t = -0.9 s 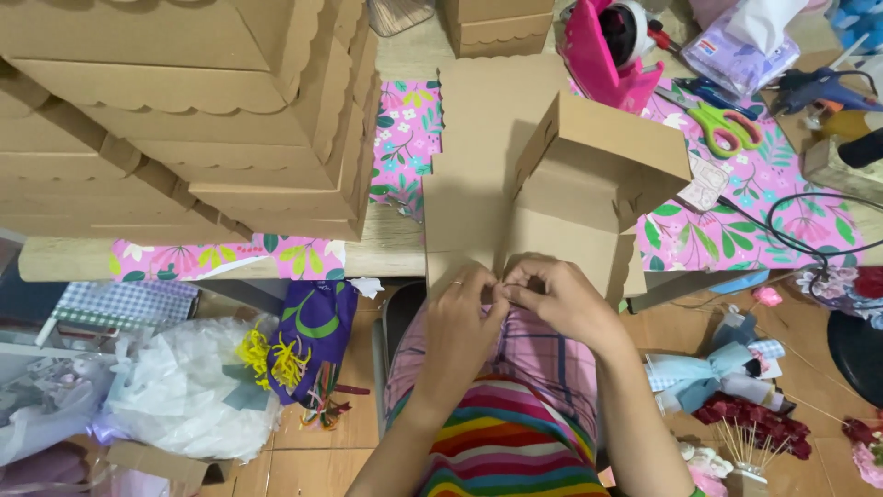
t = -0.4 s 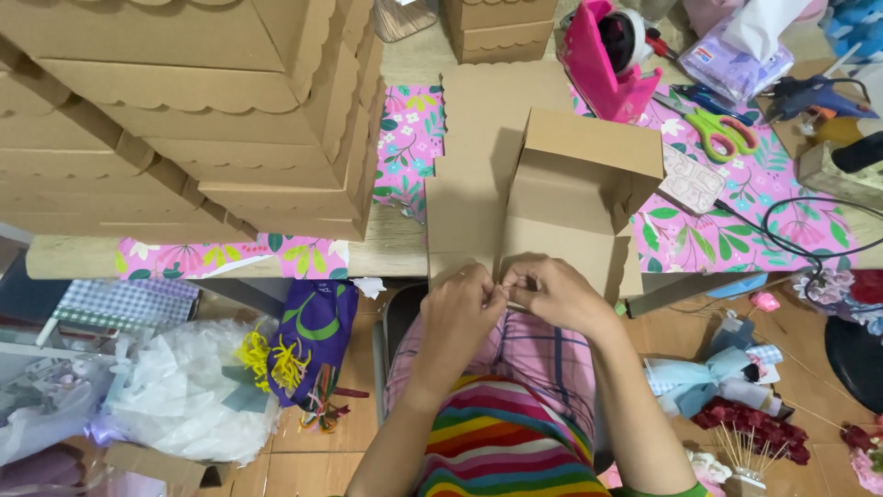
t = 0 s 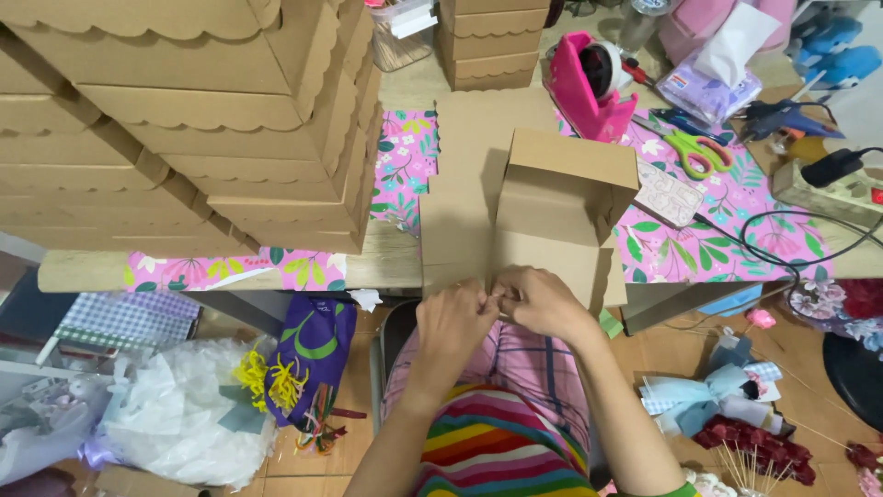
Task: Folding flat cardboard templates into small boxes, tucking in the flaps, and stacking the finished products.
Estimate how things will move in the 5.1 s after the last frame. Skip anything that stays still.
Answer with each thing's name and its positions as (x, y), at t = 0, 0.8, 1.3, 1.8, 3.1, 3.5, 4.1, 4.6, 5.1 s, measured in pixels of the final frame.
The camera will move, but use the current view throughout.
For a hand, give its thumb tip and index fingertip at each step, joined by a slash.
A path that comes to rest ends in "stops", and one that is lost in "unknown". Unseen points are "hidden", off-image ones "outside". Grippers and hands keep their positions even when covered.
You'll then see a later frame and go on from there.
small brown cardboard box: (563, 218) (559, 225) (535, 225) (527, 234) (532, 252) (532, 252) (530, 252) stops
left hand: (494, 301)/(478, 311) (481, 293)/(471, 306) (476, 299)/(466, 317) (469, 286)/(461, 308) (488, 305)/(467, 236) (485, 302)/(463, 238) (482, 297)/(461, 239) stops
right hand: (496, 303)/(502, 307) (488, 297)/(497, 296) (585, 294)/(557, 280) (563, 314)/(577, 247) (575, 301)/(611, 241) (583, 297)/(616, 246) (586, 300)/(606, 266) stops

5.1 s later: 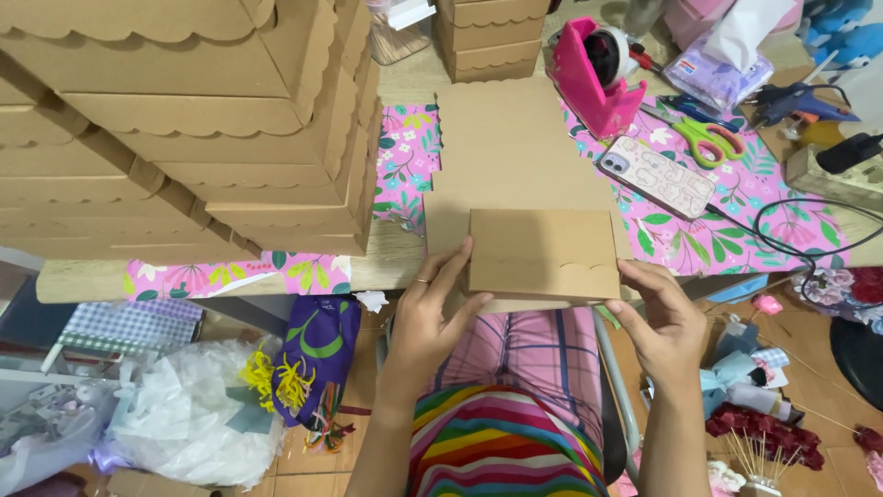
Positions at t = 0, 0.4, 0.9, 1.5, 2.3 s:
small brown cardboard box: (542, 255) (544, 256) (540, 274) (536, 296) (533, 222)
left hand: (495, 298)/(473, 239) (492, 293)/(473, 242) (504, 321)/(474, 242) (499, 300)/(484, 236) (525, 151)/(493, 105)
right hand: (609, 300)/(625, 266) (608, 300)/(626, 266) (586, 338)/(631, 238) (602, 335)/(607, 265) (549, 204)/(521, 165)

